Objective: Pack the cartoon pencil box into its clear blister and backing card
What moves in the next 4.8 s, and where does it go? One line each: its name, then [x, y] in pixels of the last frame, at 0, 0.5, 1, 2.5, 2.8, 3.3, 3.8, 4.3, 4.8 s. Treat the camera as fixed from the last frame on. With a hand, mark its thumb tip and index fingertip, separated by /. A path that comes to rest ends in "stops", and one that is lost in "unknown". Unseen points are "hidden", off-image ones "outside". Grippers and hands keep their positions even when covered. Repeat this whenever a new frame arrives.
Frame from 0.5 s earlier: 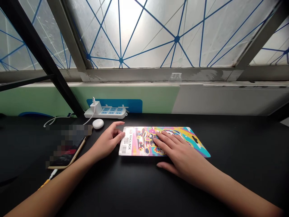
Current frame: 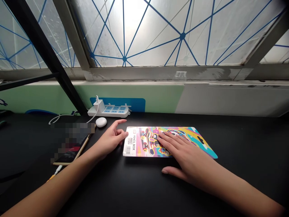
colorful cartoon backing card: [167, 142] [181, 142] [177, 140] [179, 141] [189, 141] [191, 142] [188, 138] [193, 141] [196, 140]
clear blister with cartoon pencil box: hidden [158, 143] [137, 136] [139, 137] [139, 137] [138, 137] [140, 138] [139, 137] [138, 135]
left hand: [130, 132]/[127, 122] [130, 132]/[128, 122] [111, 126]/[112, 121] [139, 133]/[140, 133] [134, 129]/[136, 129] [133, 128]/[133, 130] [152, 151]/[147, 130] [143, 146]/[143, 130] [137, 142]/[138, 130]
right hand: [163, 166]/[157, 139] [175, 161]/[171, 141] [174, 157]/[173, 139] [161, 149]/[146, 140] [166, 148]/[153, 140] [167, 151]/[157, 140] [160, 151]/[150, 138] [166, 149]/[155, 138] [170, 145]/[155, 138]

